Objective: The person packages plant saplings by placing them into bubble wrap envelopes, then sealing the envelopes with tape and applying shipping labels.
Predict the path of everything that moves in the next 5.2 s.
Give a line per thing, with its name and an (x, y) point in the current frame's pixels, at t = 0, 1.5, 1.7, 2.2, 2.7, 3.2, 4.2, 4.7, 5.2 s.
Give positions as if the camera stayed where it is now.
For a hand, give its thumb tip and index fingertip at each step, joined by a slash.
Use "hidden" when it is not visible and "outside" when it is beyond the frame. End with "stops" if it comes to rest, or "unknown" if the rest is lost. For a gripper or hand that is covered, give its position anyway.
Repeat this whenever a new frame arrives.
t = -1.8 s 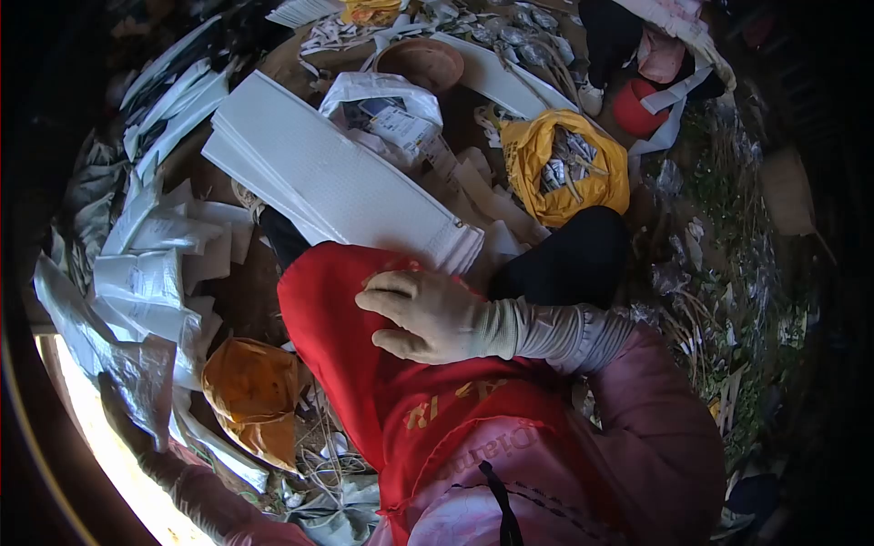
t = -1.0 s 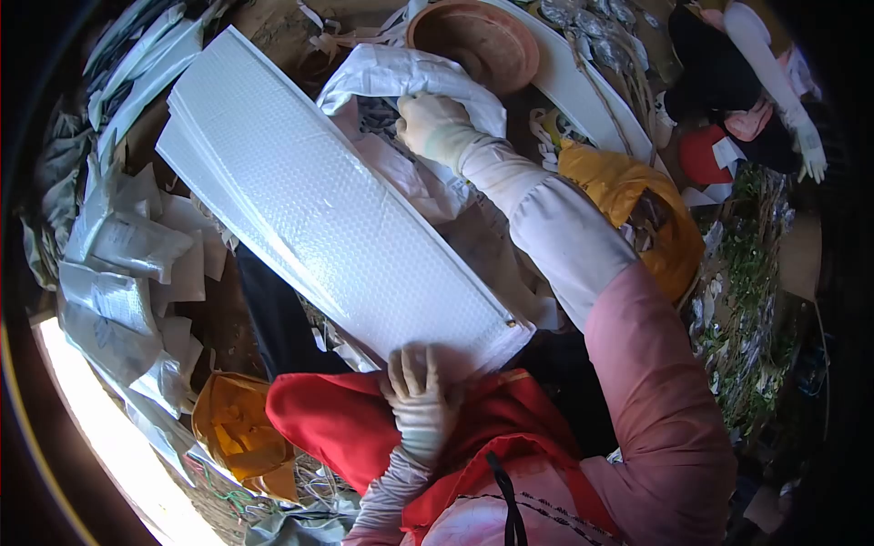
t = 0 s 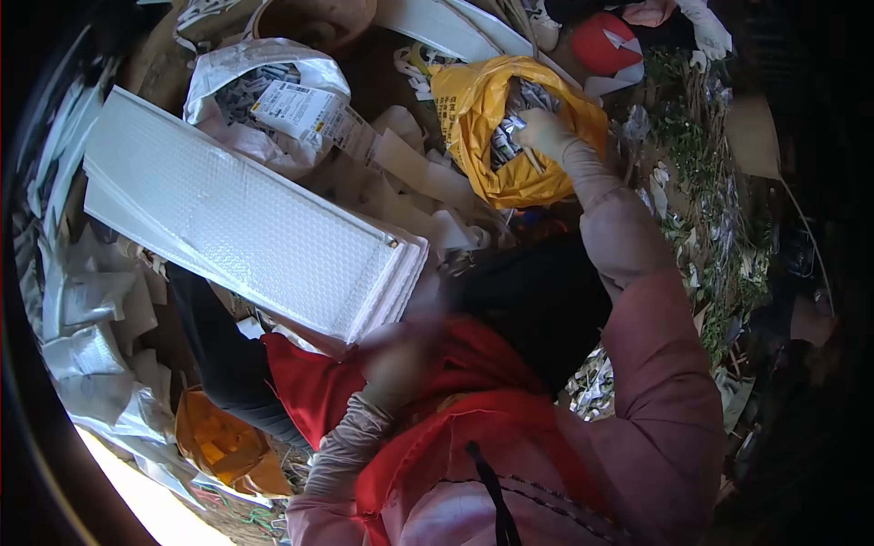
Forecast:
long white bubble mailer: (253, 218) (233, 240) (217, 253) (191, 254) (228, 260) (229, 261) (211, 332) (201, 336) (213, 349)
sapling with plastic-wrapped roots: hidden hidden hidden hidden (643, 312) (559, 408) (435, 417) (377, 441) (384, 410)
left hand: (430, 358)/(422, 346) (382, 350)/(354, 313) (377, 379)/(361, 336) (277, 365)/(261, 334) (333, 356)/(313, 323) (341, 369)/(327, 348) (304, 419)/(281, 401) (304, 420)/(314, 418) (312, 429)/(296, 430)
right hand: (516, 137)/(516, 118) (360, 328)/(361, 321) (327, 329)/(330, 315) (646, 273)/(657, 261) (628, 308)/(630, 299) (548, 429)/(565, 407) (388, 430)/(395, 416) (330, 452)/(337, 445) (333, 415)/(324, 398)

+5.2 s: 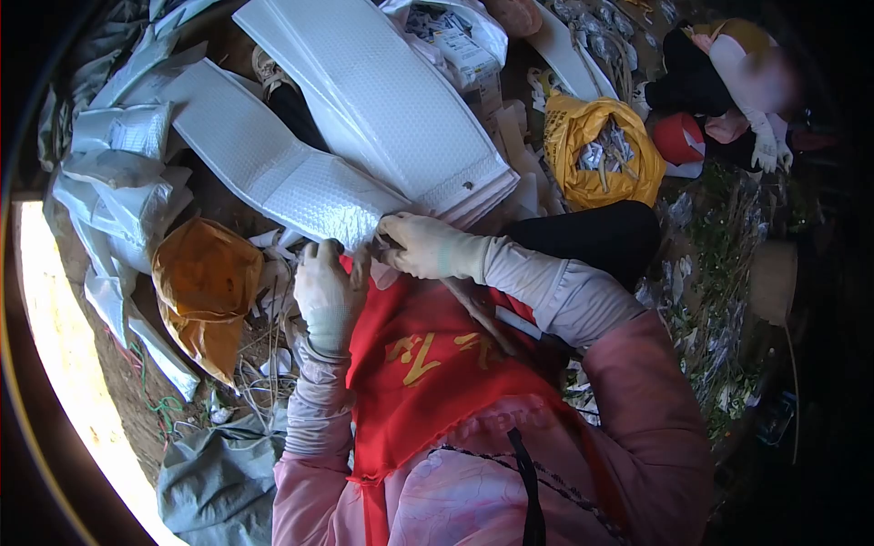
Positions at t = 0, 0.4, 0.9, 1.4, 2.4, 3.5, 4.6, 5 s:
long white bubble mailer: (280, 171) (297, 159) (299, 161) (266, 136) (322, 68) (285, 165) (328, 187) (353, 195)
sapling with plastic-wrapped roots: (437, 273) (483, 312) (473, 296) (447, 260) (443, 213) (413, 250) hidden hidden
left hand: (364, 247)/(337, 250) (384, 202)/(373, 189) (362, 214)/(348, 187) (306, 181)/(280, 148) (376, 161)/(337, 117) (371, 260)/(372, 240) (365, 304)/(386, 286) (379, 304)/(388, 289)
right hand: (387, 252)/(384, 236) (589, 400)/(600, 333) (586, 410)/(598, 367) (586, 390)/(585, 363) (573, 384)/(572, 363) (517, 333)/(514, 323) (388, 261)/(389, 254) (423, 301)/(413, 288)

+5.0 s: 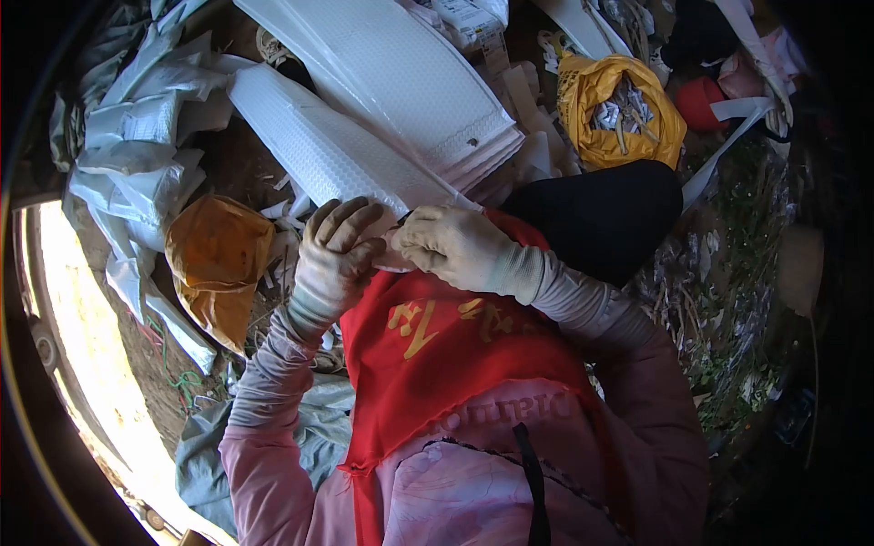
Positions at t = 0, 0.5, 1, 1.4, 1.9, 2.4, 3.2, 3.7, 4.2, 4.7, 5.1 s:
long white bubble mailer: (335, 150) (339, 153) (327, 139) (327, 137) (327, 137) (282, 129) (311, 179) (315, 184) (324, 185) (316, 177) (316, 177)
strip of shipping labels: (494, 55) (494, 55) (494, 55) (494, 55) (494, 55) (494, 55) (494, 55) (494, 55) (496, 76) (508, 64) (546, 44)
left hand: (367, 262)/(375, 244) (378, 258)/(386, 239) (381, 237)/(373, 206) (375, 234)/(370, 204) (378, 231)/(373, 206) (190, 191)/(206, 166) (309, 253)/(317, 263) (294, 207)/(317, 203) (314, 157)/(309, 165) (360, 85)/(332, 72) (559, 87)/(549, 83)
right hand: (408, 255)/(399, 242) (391, 275)/(390, 267) (374, 239)/(371, 222) (384, 231)/(388, 220) (386, 229)/(383, 223) (485, 172)/(485, 92) (383, 204)/(399, 193) (370, 165)/(373, 164) (528, 143)/(547, 110) (546, 85)/(553, 84) (595, 115)/(596, 78)

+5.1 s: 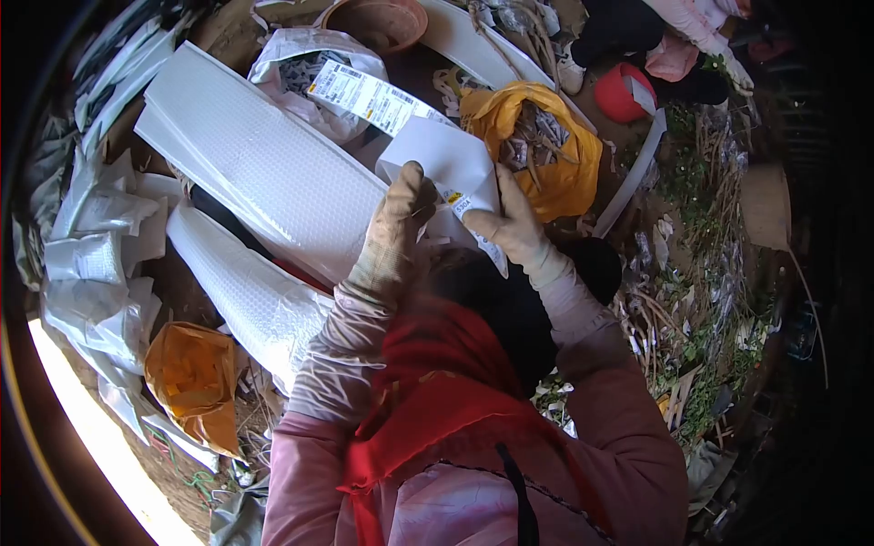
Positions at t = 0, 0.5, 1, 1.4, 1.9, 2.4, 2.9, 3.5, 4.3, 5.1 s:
long white bubble mailer: (253, 293) (253, 293) (253, 293) (253, 293) (253, 293) (253, 293) (253, 293) (251, 296) (242, 303) (59, 357)
strip of shipping labels: (417, 123) (441, 185) (433, 150) (430, 157) (418, 163) (412, 151) (412, 176) (384, 152) stops
printed shipping label: hidden hidden (472, 177) (467, 227) (459, 227) (459, 221) (667, 389) (237, 326) (181, 348) (56, 367)
left hand: (427, 191)/(424, 175) (455, 268)/(456, 264) (412, 290)/(427, 240) (451, 250)/(466, 239) (438, 251)/(454, 248) (444, 253)/(454, 264) (436, 291)/(435, 285) (319, 365)/(293, 341) (198, 356)/(214, 341) (53, 430)/(56, 443)
right hand: (469, 216)/(470, 159) (520, 208)/(475, 237) (490, 234)/(481, 223) (490, 278)/(480, 253) (502, 291)/(501, 269) (491, 300)/(489, 281) (734, 383)/(762, 318) (216, 316)/(193, 290) (213, 392)/(214, 364) (306, 333)/(307, 314)

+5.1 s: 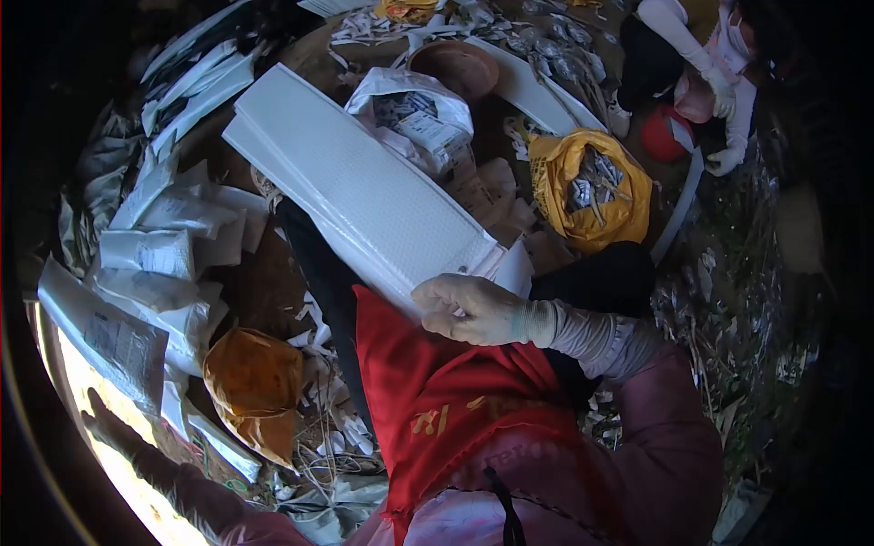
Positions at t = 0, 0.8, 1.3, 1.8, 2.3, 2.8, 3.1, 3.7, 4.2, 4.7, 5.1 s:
long white bubble mailer: (107, 334) (153, 305) stops
long white bubble mailer: (366, 191) (366, 191) (366, 191) (348, 190) (357, 210) (315, 216) (335, 217) (345, 223) (322, 234) stops
sapling with plastic-wrapped roots: hidden hidden hidden hidden hidden hidden (674, 345) (656, 322) (488, 344) (456, 328) (481, 331)
small dark sachet: hidden (568, 130) (498, 150) (404, 185) hidden hidden hidden hidden hidden hidden hidden
left hand: (88, 392)/(86, 408) (406, 259)/(404, 229) (410, 260)/(403, 227) (399, 260)/(394, 227) (422, 263)/(412, 220) (361, 232)/(348, 217) (399, 234)/(375, 244) (397, 274)/(391, 251) (385, 314)/(383, 291) (376, 313)/(370, 286) (382, 294)/(382, 275)
right hand: (428, 321)/(428, 305) (574, 136)/(571, 131) (400, 97)/(407, 85) (416, 176)/(407, 174) (426, 244)/(427, 237) (680, 314)/(684, 309) (659, 333)/(669, 332) (651, 337)/(662, 330) (480, 354)/(480, 356) (431, 335)/(443, 328) (474, 312)/(469, 280)

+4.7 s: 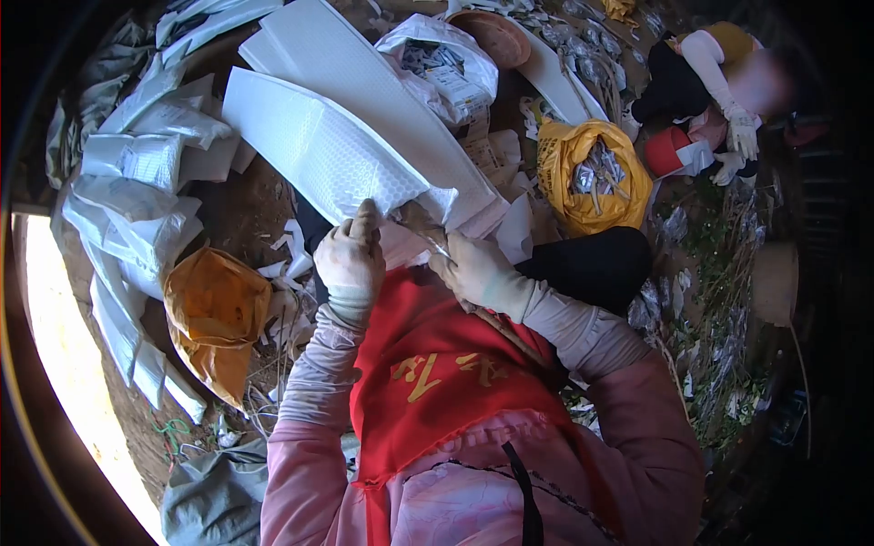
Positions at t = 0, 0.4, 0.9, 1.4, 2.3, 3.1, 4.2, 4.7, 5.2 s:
long white bubble mailer: (332, 153) (329, 154) (329, 175) (303, 159) (320, 194) (356, 219) (326, 234) (317, 223) (325, 228)
sapling with plastic-wrapped roots: (457, 266) (484, 273) (494, 297) (417, 250) hidden hidden hidden hidden hidden
left hand: (380, 233)/(381, 202) (391, 213)/(395, 194) (382, 258)/(373, 213) (374, 234)/(350, 186) (378, 308)/(382, 277) (414, 324)/(403, 303) (337, 315)/(326, 316) (389, 280)/(391, 246) (385, 233)/(375, 221)
right hand: (431, 268)/(444, 265) (488, 246)/(487, 214) (608, 401)/(602, 390) (465, 320)/(462, 319) (360, 277)/(358, 253) (411, 339)/(406, 331) (401, 261)/(414, 261) (398, 250)/(395, 250) (523, 188)/(524, 193)

